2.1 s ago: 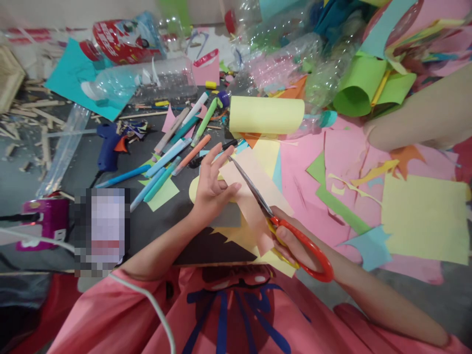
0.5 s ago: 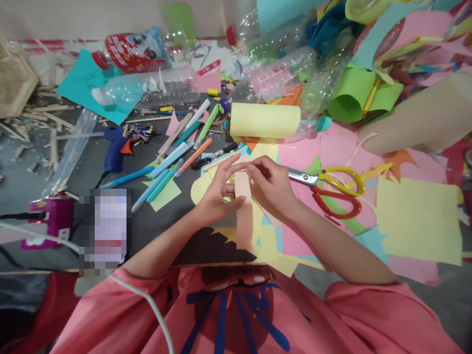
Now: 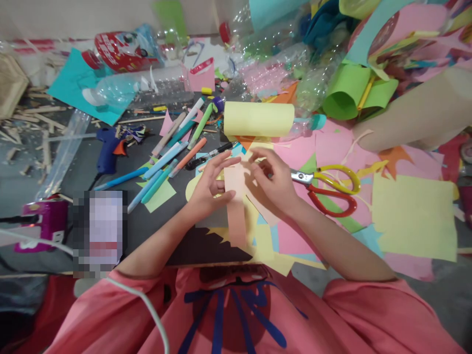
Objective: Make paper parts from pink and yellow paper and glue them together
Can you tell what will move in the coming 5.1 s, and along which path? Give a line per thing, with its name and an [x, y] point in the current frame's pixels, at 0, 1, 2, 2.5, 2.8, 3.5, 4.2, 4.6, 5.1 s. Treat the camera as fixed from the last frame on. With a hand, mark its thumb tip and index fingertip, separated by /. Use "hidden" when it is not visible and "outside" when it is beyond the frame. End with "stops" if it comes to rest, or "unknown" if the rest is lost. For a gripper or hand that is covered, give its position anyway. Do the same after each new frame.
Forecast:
pale pink paper strip: [235, 205] [237, 175] [235, 172] [232, 172] [232, 172] [233, 171] [233, 168] [233, 164] [234, 163]
left hand: [240, 195]/[234, 153] [240, 184]/[236, 171] [232, 174]/[227, 166] [226, 169]/[224, 166] [225, 169]/[223, 166] [227, 167]/[223, 166] [221, 164]/[216, 157] [217, 162]/[209, 154] [219, 163]/[213, 165]
right hand: [252, 166]/[245, 163] [234, 182]/[252, 202] [245, 166]/[250, 175] [242, 167]/[248, 172] [241, 167]/[248, 173] [242, 167]/[247, 173] [244, 163]/[250, 170] [246, 159]/[252, 167] [250, 157]/[254, 165]

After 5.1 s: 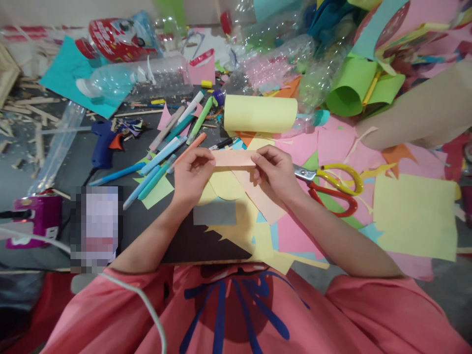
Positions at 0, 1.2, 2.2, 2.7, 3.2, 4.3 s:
pale pink paper strip: [234, 159] [234, 165] [242, 169] [245, 165] [247, 171] [247, 169]
left hand: [219, 159]/[212, 161] [229, 171]/[219, 154] [229, 168]/[221, 161] [231, 168]/[224, 160] [235, 171]/[229, 162] [234, 167]/[228, 157]
right hand: [250, 153]/[255, 162] [246, 163]/[255, 168] [234, 172]/[237, 180] [247, 158]/[247, 173] [238, 168]/[242, 176] [238, 167]/[245, 175]

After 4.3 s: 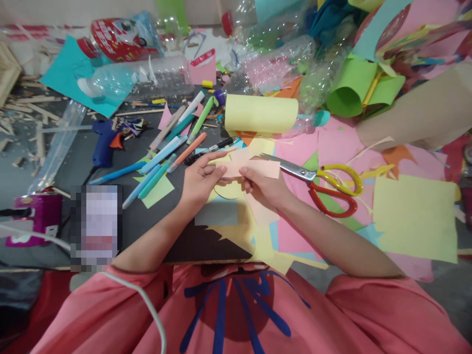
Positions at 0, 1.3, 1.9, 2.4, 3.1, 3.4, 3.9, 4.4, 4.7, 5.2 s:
pale pink paper strip: [247, 169] [236, 163] [233, 171] stops
left hand: [234, 166]/[229, 157] [233, 166]/[227, 166] [239, 171]/[231, 170] [234, 165]/[225, 176] [234, 165]/[224, 177] [232, 163]/[222, 176] [230, 162]/[223, 177] [231, 162]/[220, 171] stops

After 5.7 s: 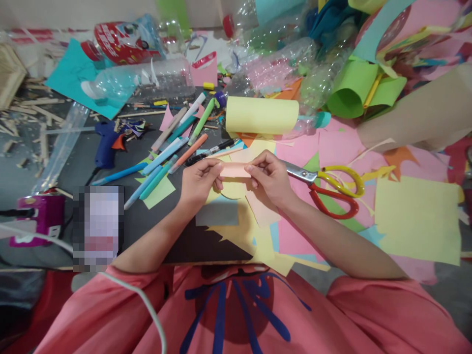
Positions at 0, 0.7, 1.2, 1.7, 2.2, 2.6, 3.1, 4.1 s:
left hand: [228, 163]/[224, 171] [230, 167]/[224, 162] [231, 172]/[228, 162] [241, 180]/[213, 168] [241, 182]/[225, 178] [239, 185]/[236, 180] [237, 184]/[240, 183] [225, 174]/[233, 169]
right hand: [244, 165]/[254, 170] [245, 163]/[257, 162] [246, 163]/[254, 163] [243, 168]/[246, 169] [235, 176]/[242, 169] [243, 166]/[247, 171] [243, 169]/[248, 161] [256, 175]/[254, 182]

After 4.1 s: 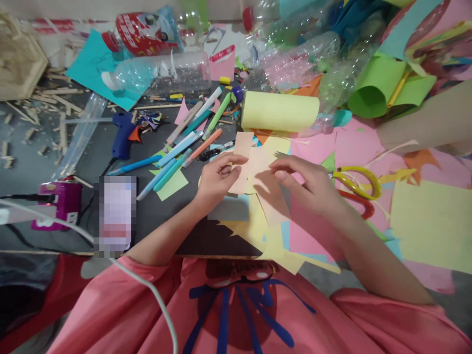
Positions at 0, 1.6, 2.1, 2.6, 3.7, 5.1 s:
red and yellow scissors: [333, 180] [325, 189] [317, 190] [318, 191] hidden [331, 173]
pale pink paper strip: [240, 162] [250, 170] [255, 174] [257, 176] [257, 176] [245, 160]
left hand: [238, 169]/[246, 164] [248, 180]/[257, 160] [253, 186]/[264, 164] [254, 189]/[267, 165] [254, 188]/[268, 165] [242, 176]/[247, 152]
right hand: [273, 171]/[269, 178] [313, 201]/[307, 186] [302, 204]/[299, 193] [305, 207]/[302, 196] unknown

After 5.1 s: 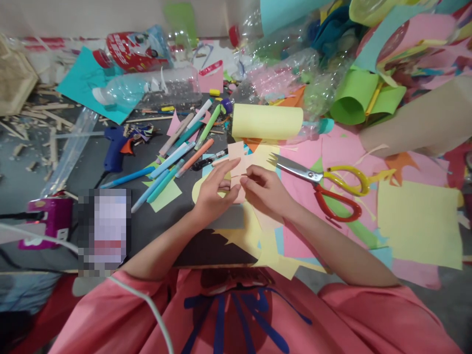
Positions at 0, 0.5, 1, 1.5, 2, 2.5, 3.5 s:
pale pink paper strip: [237, 169] [251, 177] [248, 180] [243, 181] [241, 178] hidden hidden
black marker pen: [212, 158] [212, 158] [212, 158] [212, 158] [212, 158] [214, 158] [253, 211]
rounded yellow paper piece: [199, 190] [199, 190] [199, 190] [199, 190] [199, 190] [199, 190] [214, 196]
left hand: [236, 185]/[239, 161] [230, 170]/[230, 172] [241, 186]/[233, 197] [247, 193]/[242, 197] [249, 198]/[246, 198] [248, 198]/[247, 197] [259, 218]/[263, 210]
right hand: [240, 178]/[246, 184] [253, 164]/[260, 172] [251, 169]/[256, 177] [252, 175]/[256, 181] [251, 174]/[254, 182] [236, 153]/[225, 154] [250, 191]/[244, 193]

